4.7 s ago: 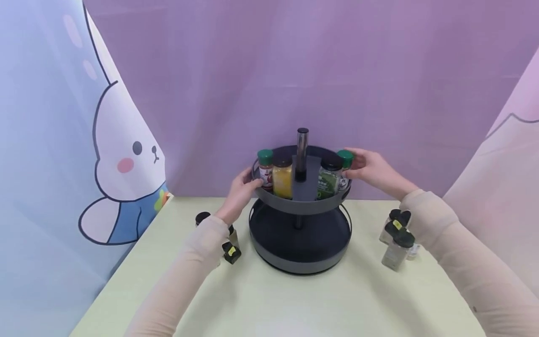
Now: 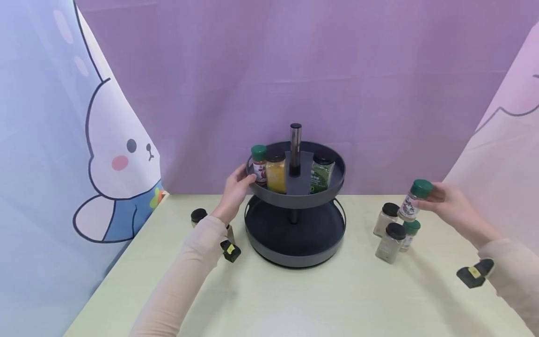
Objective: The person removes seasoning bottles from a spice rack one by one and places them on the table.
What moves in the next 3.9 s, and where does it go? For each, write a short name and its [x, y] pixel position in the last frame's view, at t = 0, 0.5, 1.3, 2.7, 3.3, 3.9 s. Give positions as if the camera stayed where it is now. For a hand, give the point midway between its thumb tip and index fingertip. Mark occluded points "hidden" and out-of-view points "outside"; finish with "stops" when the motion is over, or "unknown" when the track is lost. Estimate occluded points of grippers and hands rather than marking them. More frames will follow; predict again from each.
green-capped bottle with white label: [415, 200] [430, 213] [427, 230] [420, 253] stops
right hand: [414, 194] [427, 208] [425, 226] [418, 248] stops

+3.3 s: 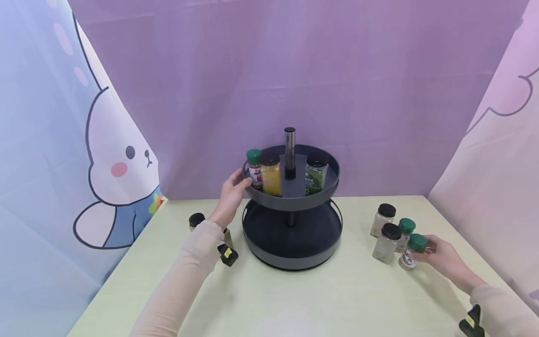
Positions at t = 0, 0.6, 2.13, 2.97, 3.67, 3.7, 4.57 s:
right hand: [412, 249] [413, 250] [396, 208] [351, 181] [325, 165] [324, 165] [310, 175]

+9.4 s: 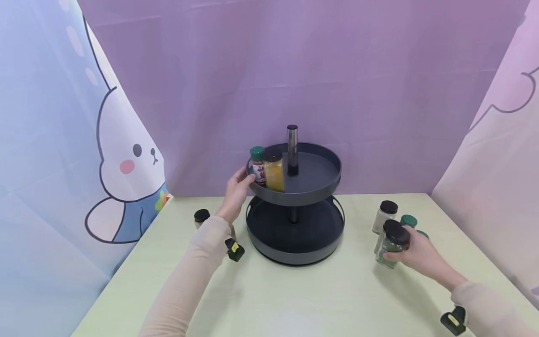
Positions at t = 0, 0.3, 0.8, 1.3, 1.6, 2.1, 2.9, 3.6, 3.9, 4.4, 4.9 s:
black-lidded jar of green herbs: [392, 247] [391, 255] [392, 263] [392, 264] stops
right hand: [387, 246] [387, 251] [387, 258] [388, 260] [387, 261] [386, 258] [361, 192] [333, 162] [335, 163] unknown

